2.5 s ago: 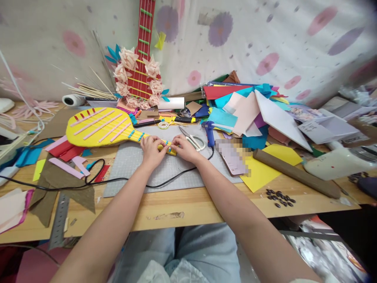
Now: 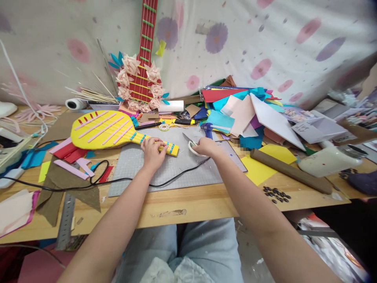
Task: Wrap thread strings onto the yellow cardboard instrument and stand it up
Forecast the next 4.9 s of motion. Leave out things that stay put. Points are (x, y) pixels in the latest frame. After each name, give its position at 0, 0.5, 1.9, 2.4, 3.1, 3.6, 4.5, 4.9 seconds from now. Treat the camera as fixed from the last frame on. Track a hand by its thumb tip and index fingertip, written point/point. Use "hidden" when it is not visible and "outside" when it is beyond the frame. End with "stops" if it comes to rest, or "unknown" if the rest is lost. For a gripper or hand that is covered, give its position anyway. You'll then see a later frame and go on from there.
yellow cardboard instrument: (114, 131) (113, 132) (113, 132) (112, 132) (113, 132) (113, 132) (98, 136) (93, 151)
white-handled scissors: (192, 144) (196, 152) (184, 137) (189, 139) stops
left hand: (166, 146)/(165, 147) (166, 146)/(166, 147) (145, 147)/(144, 136) (150, 151)/(155, 137) (154, 151)/(158, 137) (149, 147)/(153, 127) (147, 149)/(150, 138) (147, 152)/(145, 141)
right hand: (191, 148)/(195, 149) (194, 162)/(201, 150) (184, 141)/(183, 136) (174, 155)/(167, 149) (173, 156)/(166, 146) (167, 157)/(172, 139) (178, 147)/(180, 136) (196, 143)/(199, 147)

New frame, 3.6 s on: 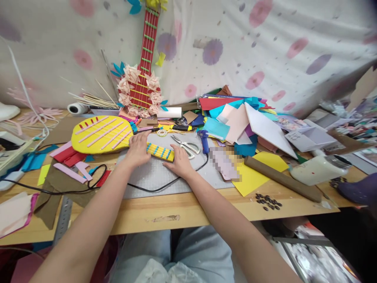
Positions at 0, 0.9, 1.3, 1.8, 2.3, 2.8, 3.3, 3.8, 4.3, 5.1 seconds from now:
yellow cardboard instrument: (112, 137) (99, 141) (93, 155) (99, 150) (100, 149) (100, 150) (99, 150) (99, 150) (99, 150) (93, 150)
blue hot glue gun: (204, 140) (204, 140) (204, 140) (204, 140) (204, 140) (204, 140) (204, 140) (204, 140) (204, 137) (204, 129)
left hand: (147, 152)/(152, 133) (145, 154)/(148, 143) (144, 156)/(143, 145) (143, 156)/(144, 145) (164, 155)/(164, 149) (167, 152)/(168, 150) (167, 151)/(168, 151) (165, 151)/(167, 152) (169, 153)/(168, 143) (166, 151)/(165, 142)
right hand: (164, 162)/(170, 145) (175, 153)/(177, 142) (192, 149)/(195, 153) (181, 151)/(181, 149) (170, 152)/(170, 150) (170, 151)/(170, 150) (170, 152)/(170, 151) (170, 152)/(170, 151) (199, 144)/(203, 146) (202, 134)/(205, 135)

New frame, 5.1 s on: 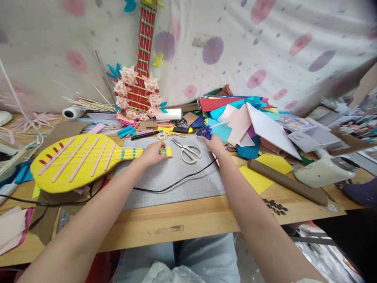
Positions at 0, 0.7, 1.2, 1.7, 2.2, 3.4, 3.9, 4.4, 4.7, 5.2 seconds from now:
yellow cardboard instrument: (90, 160) (88, 161) (87, 161) (82, 163) stops
blue hot glue gun: (205, 132) (202, 133) (201, 137) (198, 142) (207, 138) (204, 139) (187, 144) (185, 148) (185, 148) (193, 145)
small pink paper strip: hidden hidden hidden hidden hidden hidden (164, 145) (166, 149) (165, 150) (161, 153)
left hand: (166, 156)/(165, 146) (166, 156)/(164, 146) (164, 153)/(163, 143) (162, 155)/(161, 144) (140, 138)/(140, 140) unknown
right hand: (203, 137)/(206, 137) (200, 138)/(203, 138) (199, 139)/(200, 144) (196, 145)/(197, 151) (201, 140)/(203, 140) (200, 144)/(202, 146) (184, 148)/(184, 153) (182, 153)/(185, 156) (182, 153)/(183, 157) (190, 150)/(189, 155)

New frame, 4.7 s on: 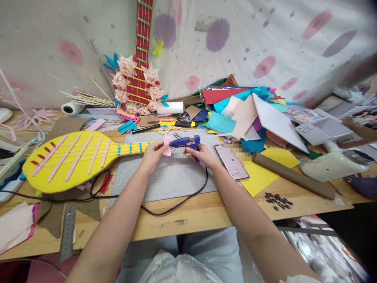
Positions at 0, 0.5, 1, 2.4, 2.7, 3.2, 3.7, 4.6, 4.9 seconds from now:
blue hot glue gun: (188, 143) (197, 140) (191, 142) (194, 140) (197, 140) (194, 142) (192, 144) (194, 143) (195, 142)
left hand: (170, 145)/(168, 142) (167, 146)/(164, 147) (172, 151)/(171, 147) (168, 146)/(162, 145) (165, 147)/(156, 143) (168, 147)/(160, 143) (170, 146)/(160, 142) (175, 150)/(163, 141) (176, 151)/(165, 139)
right hand: (185, 148)/(186, 152) (193, 144)/(192, 150) (189, 147)/(189, 152) (192, 146)/(191, 152) (195, 145)/(193, 151) (192, 146)/(193, 153) stops

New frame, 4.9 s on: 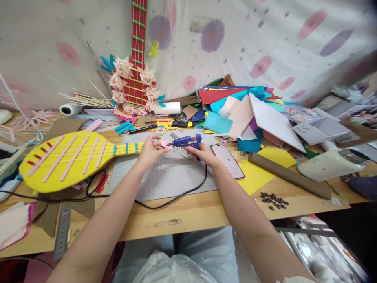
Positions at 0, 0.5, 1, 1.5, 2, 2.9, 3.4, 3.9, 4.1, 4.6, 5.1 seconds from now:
blue hot glue gun: (190, 141) (189, 143) (191, 145) (193, 143) (193, 142) (196, 139) (200, 132) (202, 136) stops
left hand: (171, 150)/(161, 139) (173, 145)/(168, 145) (168, 147)/(162, 147) (155, 139)/(152, 144) (148, 143)/(148, 144) (99, 166)/(104, 165) (157, 153)/(155, 139) (149, 147)/(145, 135) (148, 147)/(146, 137) (145, 148)/(144, 139) (152, 149)/(152, 139)
right hand: (187, 147)/(188, 152) (186, 149)/(188, 152) (188, 151)/(190, 152) (190, 149)/(190, 152) (190, 148)/(191, 152) (192, 142)/(193, 147) (198, 137)/(202, 134) (210, 149)/(219, 134) (231, 169)/(236, 142) (230, 168)/(237, 143) (220, 159)/(229, 138)

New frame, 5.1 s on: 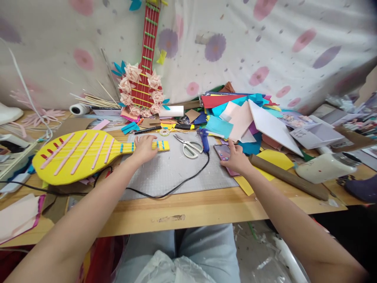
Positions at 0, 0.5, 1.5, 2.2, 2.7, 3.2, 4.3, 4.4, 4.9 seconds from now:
blue hot glue gun: (204, 138) (203, 136) (185, 143) (184, 143) (183, 143) (183, 142) (183, 143) (183, 143) (186, 142)
left hand: (157, 148)/(156, 139) (164, 151)/(163, 139) stops
right hand: (221, 161)/(230, 140) (198, 141)/(201, 141) (180, 145)/(186, 153) (178, 145)/(184, 154) (178, 144)/(184, 152) (178, 143)/(184, 150) (179, 143)/(184, 150) (179, 143)/(185, 150) (182, 141)/(185, 151)

